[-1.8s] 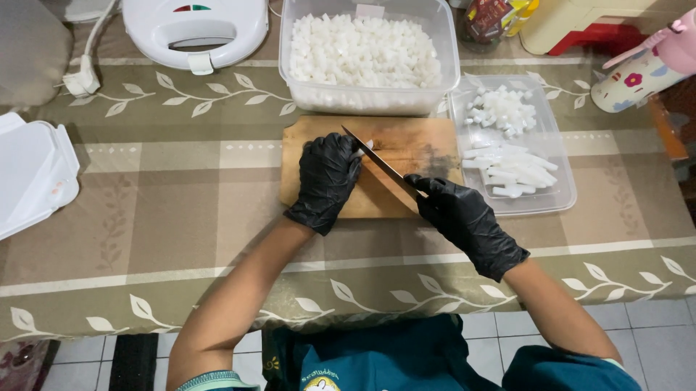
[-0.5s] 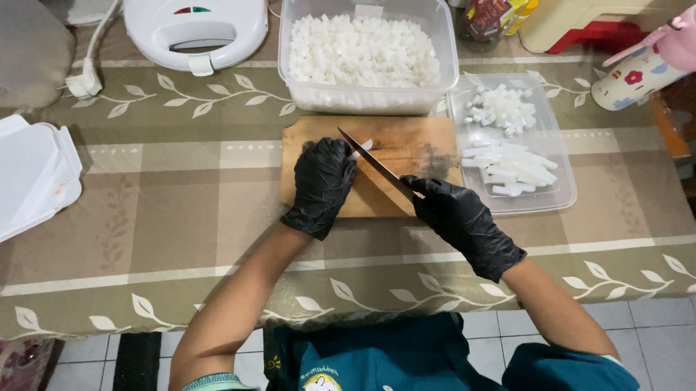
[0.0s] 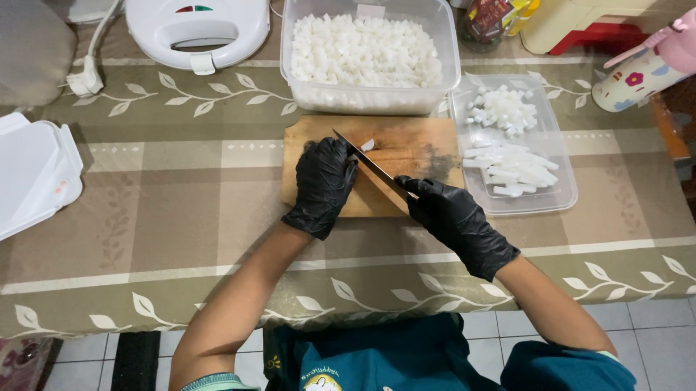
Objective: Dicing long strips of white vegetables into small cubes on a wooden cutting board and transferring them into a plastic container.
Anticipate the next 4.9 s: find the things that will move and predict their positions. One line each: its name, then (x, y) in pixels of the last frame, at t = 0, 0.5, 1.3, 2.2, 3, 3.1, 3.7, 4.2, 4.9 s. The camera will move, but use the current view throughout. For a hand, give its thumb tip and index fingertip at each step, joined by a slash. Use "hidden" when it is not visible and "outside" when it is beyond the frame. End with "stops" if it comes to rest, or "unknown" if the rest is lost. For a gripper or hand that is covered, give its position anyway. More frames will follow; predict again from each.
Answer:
kitchen knife with dark handle: (394, 185) (388, 181) (368, 181) stops
left hand: (355, 160)/(347, 148) (353, 160)/(345, 151) (343, 139)/(339, 127) (360, 158)/(358, 140) (364, 156)/(352, 140) (363, 157)/(352, 140) (359, 154)/(352, 143) stops
right hand: (405, 196)/(399, 177) (400, 194)/(394, 175) (401, 195)/(382, 175) (372, 182)/(372, 168) (359, 154)/(357, 138) (359, 156)/(357, 139) (354, 156)/(351, 140) (357, 160)/(352, 139) (352, 165)/(352, 139)

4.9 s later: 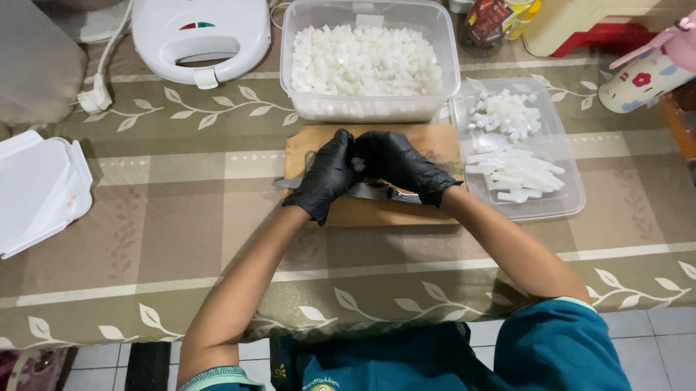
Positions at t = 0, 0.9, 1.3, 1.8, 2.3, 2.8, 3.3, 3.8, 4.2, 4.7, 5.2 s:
white vegetable strip: (358, 164) (366, 157) (466, 115) (541, 101) hidden hidden hidden hidden hidden hidden hidden
white vegetable strip: hidden hidden hidden hidden hidden hidden hidden hidden (408, 148) (371, 155) (370, 156)
left hand: (362, 163)/(355, 155) (368, 151)/(364, 140) (466, 113)/(462, 91) (522, 109)/(534, 90) (512, 99)/(534, 90) (484, 142)/(495, 128) (483, 147)/(491, 137) (484, 147)/(485, 122) (407, 149)/(405, 122) (375, 154)/(369, 132) (368, 142)/(359, 126)
right hand: (353, 174)/(352, 149) (358, 163)/(358, 139) (460, 126)/(461, 95) (536, 114)/(543, 82) (543, 107)/(546, 80) (540, 141)/(536, 130) (522, 146)/(522, 137) (523, 145)/(525, 135) (520, 136)/(521, 123) (403, 194)/(398, 176) (384, 202)/(385, 185)

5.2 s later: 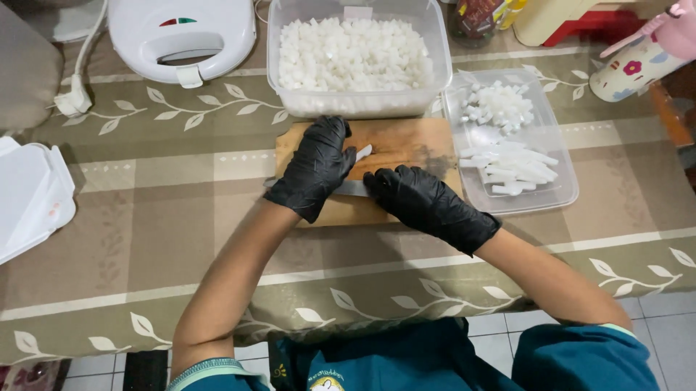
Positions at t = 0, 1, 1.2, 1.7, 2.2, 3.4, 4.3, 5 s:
kitchen knife with dark handle: (357, 189) (409, 173) (409, 182) (411, 184) (401, 177) (402, 186) stops
left hand: (358, 140)/(347, 124) (364, 160)/(357, 145) (366, 163)/(360, 147) (370, 161)/(364, 145) (370, 161)/(363, 146) (364, 158)/(356, 146) (356, 158)/(348, 146) (357, 158)/(348, 145)
right hand: (376, 201)/(376, 184) (424, 188)/(420, 167) (423, 194)/(419, 177) (420, 199)/(419, 181) (413, 189)/(408, 170) (410, 197)/(408, 181) (411, 199)/(410, 183) (408, 199)/(404, 186)

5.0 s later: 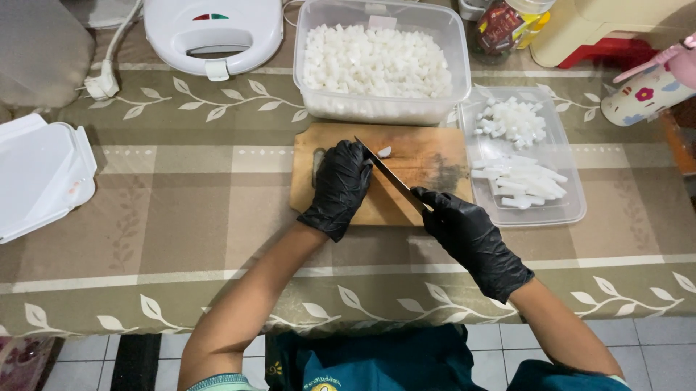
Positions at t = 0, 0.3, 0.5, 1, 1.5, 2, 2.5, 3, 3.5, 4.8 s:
kitchen knife with dark handle: (410, 194) (405, 192) (400, 188) (410, 197) (371, 190) stops
left hand: (370, 162)/(363, 148) (371, 161)/(363, 148) (372, 161)/(364, 148) (372, 161)/(364, 148) (365, 150)/(360, 132) (372, 161)/(373, 144) (378, 161)/(373, 144) (380, 162)/(373, 147) (381, 155)/(371, 148) (513, 115)/(517, 100)
right hand: (419, 204)/(416, 191) (413, 203)/(410, 186) (409, 199)/(404, 180) (424, 213)/(420, 193) (403, 204)/(389, 186) (370, 199)/(383, 187) (388, 159)/(384, 137) (374, 157)/(372, 143) (371, 164)/(368, 143) (528, 119)/(522, 97)

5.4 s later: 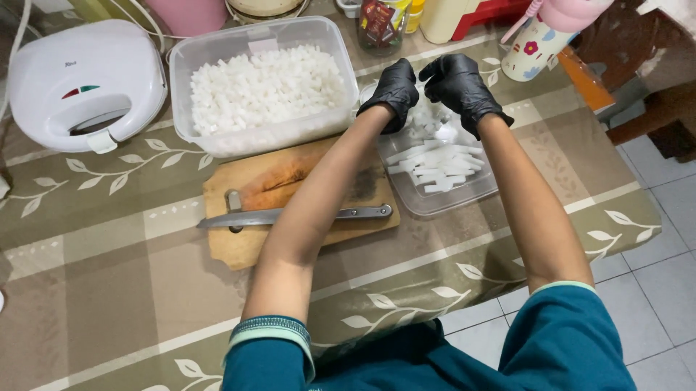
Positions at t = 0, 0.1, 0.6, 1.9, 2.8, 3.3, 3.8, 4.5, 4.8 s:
kitchen knife with dark handle: (295, 216) (295, 216) (295, 216) (295, 216) (295, 216) (291, 224) (294, 224) (342, 197) (337, 198)
white vegetable strip: hidden hidden hidden (404, 154) (302, 170) (276, 194) (265, 198) (273, 194) (276, 185)
left hand: (415, 95)/(415, 81) (414, 97)/(416, 85) (406, 158)/(407, 144) (404, 162)/(402, 149) (299, 172)/(293, 162) (271, 196)/(265, 193) (248, 185)/(240, 180) (281, 190)/(270, 180) (282, 185)/(272, 180)
right hand: (430, 93)/(418, 78) (429, 91)/(418, 81) (440, 139)/(439, 129) (432, 159)/(433, 146) (393, 158)/(387, 141) (312, 233)/(300, 217) (313, 228)/(291, 212) (352, 209)/(346, 195) (344, 212)/(342, 196)

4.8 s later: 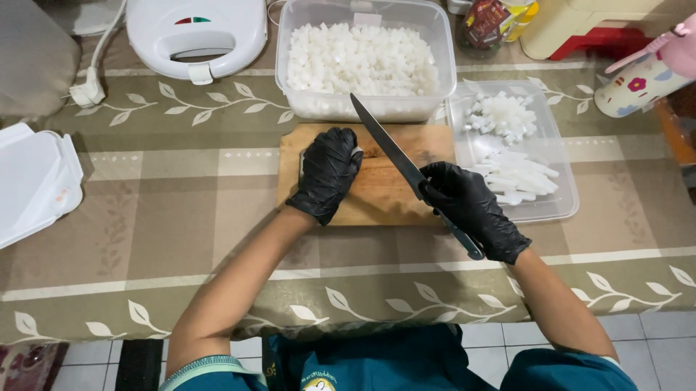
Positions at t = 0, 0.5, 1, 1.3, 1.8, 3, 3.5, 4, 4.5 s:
kitchen knife with dark handle: (413, 177) (398, 181) (396, 183) (396, 184) (389, 178) (400, 189) (393, 190) stops
left hand: (360, 152)/(352, 145) (350, 155)/(343, 147) (356, 154)/(345, 141) (357, 153)/(345, 138) (358, 155)/(344, 137) (354, 156)/(344, 145) (354, 157)/(342, 147) (348, 162)/(339, 146) (346, 163)/(338, 148)
right hand: (421, 190)/(422, 176) (408, 195)/(405, 173) (401, 201)/(402, 179) (400, 204)/(402, 181) (402, 192)/(394, 169) (405, 205)/(405, 181) (406, 207)/(398, 182) (404, 206)/(396, 182) (405, 212)/(398, 188)

